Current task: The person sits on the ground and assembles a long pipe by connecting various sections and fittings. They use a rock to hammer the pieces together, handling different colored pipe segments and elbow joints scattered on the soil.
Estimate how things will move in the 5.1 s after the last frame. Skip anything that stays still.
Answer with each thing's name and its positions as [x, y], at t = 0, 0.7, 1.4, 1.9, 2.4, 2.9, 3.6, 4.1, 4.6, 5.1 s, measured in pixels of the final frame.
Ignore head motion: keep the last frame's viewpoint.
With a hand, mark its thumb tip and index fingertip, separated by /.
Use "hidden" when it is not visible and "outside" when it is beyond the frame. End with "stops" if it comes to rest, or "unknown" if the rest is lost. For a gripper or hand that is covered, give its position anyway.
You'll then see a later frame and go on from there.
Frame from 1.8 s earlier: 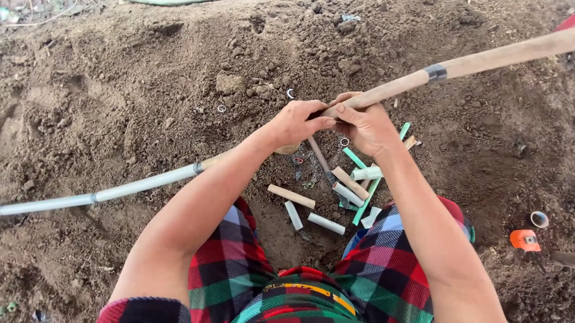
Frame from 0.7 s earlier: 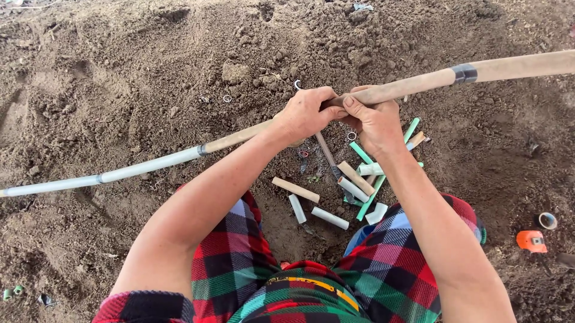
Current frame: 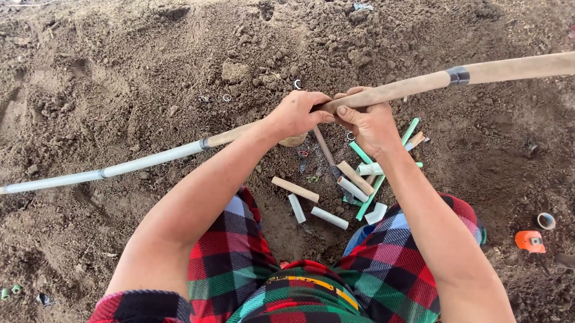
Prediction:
long pipe of joined tan and grey sections: [220, 139] [212, 142] [218, 135] [215, 136] [218, 149] [214, 151] [207, 162] [206, 163] [331, 108] [350, 108]
left hand: [333, 119]/[331, 104] [320, 122]/[315, 115] [325, 115]/[319, 107] [321, 117]/[315, 109] [354, 113]/[346, 98] [343, 116]/[339, 105] [348, 125]/[338, 105] [344, 119]/[339, 112] [298, 138]/[291, 130] [339, 126]/[334, 103]
right hand: [337, 105]/[348, 92] [338, 101]/[348, 91] [339, 99]/[353, 90] [378, 82]/[386, 67] [351, 103]/[358, 88] [347, 103]/[356, 93] [354, 101]/[358, 87] [348, 103]/[358, 93] [381, 98]/[386, 68] [359, 108]/[360, 81]

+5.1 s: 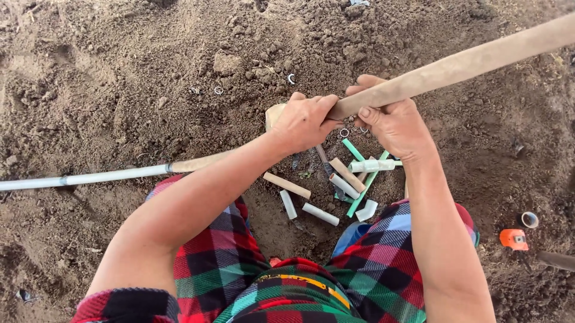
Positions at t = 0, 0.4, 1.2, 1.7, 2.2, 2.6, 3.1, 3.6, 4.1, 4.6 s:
long pipe of joined tan and grey sections: [350, 106] [349, 109] [349, 117] [343, 117] [351, 134] [352, 140] [191, 153] [301, 113] [212, 130] [224, 134]
left hand: [338, 124]/[334, 100] [332, 126]/[329, 110] [329, 135]/[318, 130] [326, 138]/[314, 131] [320, 149]/[317, 141] [316, 157]/[318, 153] [336, 124]/[325, 110] [288, 133]/[287, 108] [305, 131]/[303, 108] [337, 127]/[334, 104]
right hand: [359, 107]/[361, 78] [351, 109]/[357, 93] [396, 102]/[394, 79] [418, 68]/[420, 49] [555, 77]/[524, 60] [553, 86]/[521, 65] [302, 146]/[303, 116] [402, 71]/[390, 78] [401, 80]/[397, 76] [343, 121]/[351, 99]

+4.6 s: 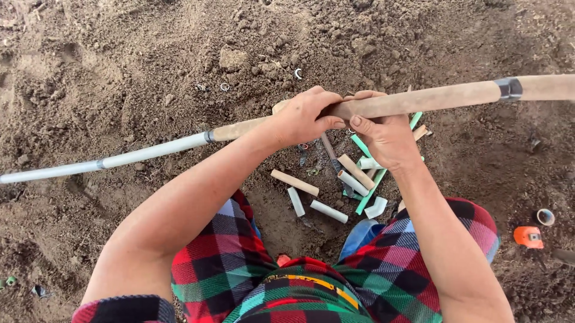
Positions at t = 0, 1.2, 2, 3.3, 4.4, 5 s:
long pipe of joined tan and grey sections: [229, 132] [212, 140] [240, 141] [249, 136] [263, 127] [260, 123]
left hand: [345, 122]/[342, 99] [325, 122]/[323, 113] [342, 116]/[334, 116] [345, 117]/[338, 114] [343, 119]/[337, 107] [339, 125]/[336, 103]
right hand: [351, 117]/[359, 94] [359, 95]/[363, 95] [347, 108]/[353, 104] [350, 110]/[359, 103] [355, 111]/[366, 101] [353, 108]/[366, 100]

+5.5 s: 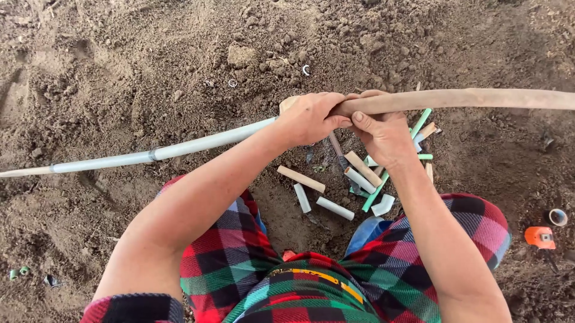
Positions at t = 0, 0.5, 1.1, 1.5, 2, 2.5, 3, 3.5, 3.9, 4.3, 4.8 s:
long pipe of joined tan and grey sections: [262, 126] [261, 133] [237, 140] [253, 140] [230, 152] [309, 122] [323, 124] [341, 124] [327, 138] [299, 148] [279, 152]
left hand: [352, 123]/[344, 100] [351, 122]/[343, 113] [340, 127]/[337, 110] [344, 131]/[340, 115] [347, 138]/[344, 113] [294, 144]/[292, 130] [284, 150]/[281, 138] [315, 142]/[310, 129] [303, 153]/[303, 133] [272, 152]/[272, 159] [203, 155]/[215, 161]
right hand: [353, 111]/[364, 94] [351, 110]/[355, 104] [360, 107]/[373, 96] [360, 113]/[376, 98] [363, 112]/[376, 104] [508, 69]/[497, 65] outside [402, 113]/[392, 118] [370, 117]/[358, 124] [368, 124]/[357, 131] [369, 123]/[358, 130]

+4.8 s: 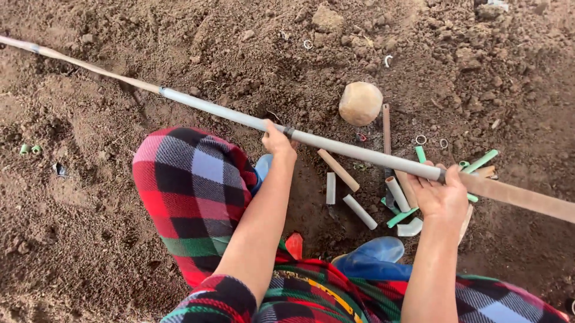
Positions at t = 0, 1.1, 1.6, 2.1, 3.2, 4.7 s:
long pipe of joined tan and grey sections: [346, 150] [412, 188] [409, 169] [366, 146] [382, 151] [366, 139]
left hand: [265, 118]/[270, 128] [295, 127]/[303, 134] [429, 196]/[415, 187] [352, 184]/[343, 176] [334, 101]/[330, 103] [331, 95]/[329, 97]
right hand: [462, 165]/[443, 166] outside outside [398, 170]/[405, 167] [431, 190]/[432, 170] [380, 149]/[379, 143]

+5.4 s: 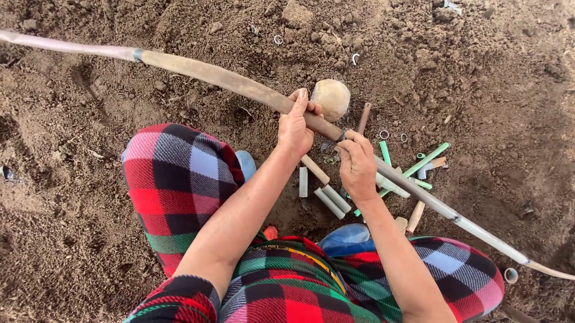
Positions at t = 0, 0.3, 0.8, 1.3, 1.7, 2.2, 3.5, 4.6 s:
long pipe of joined tan and grey sections: [334, 134] [334, 137] [341, 145] [339, 140] [335, 140] [336, 141] [344, 153] [437, 188]
left hand: [302, 89]/[301, 92] [302, 93]/[303, 94] [305, 95]/[308, 95] [302, 93]/[307, 94] [304, 94]/[308, 95] [305, 95]/[308, 96] [274, 93]/[284, 97] [295, 104]/[310, 102]
right hand: [338, 145]/[339, 142] [345, 141]/[345, 140] [368, 131]/[367, 130] [342, 148]/[347, 136] [343, 144]/[346, 139] [350, 135]/[344, 137] [413, 152]/[424, 149] outside

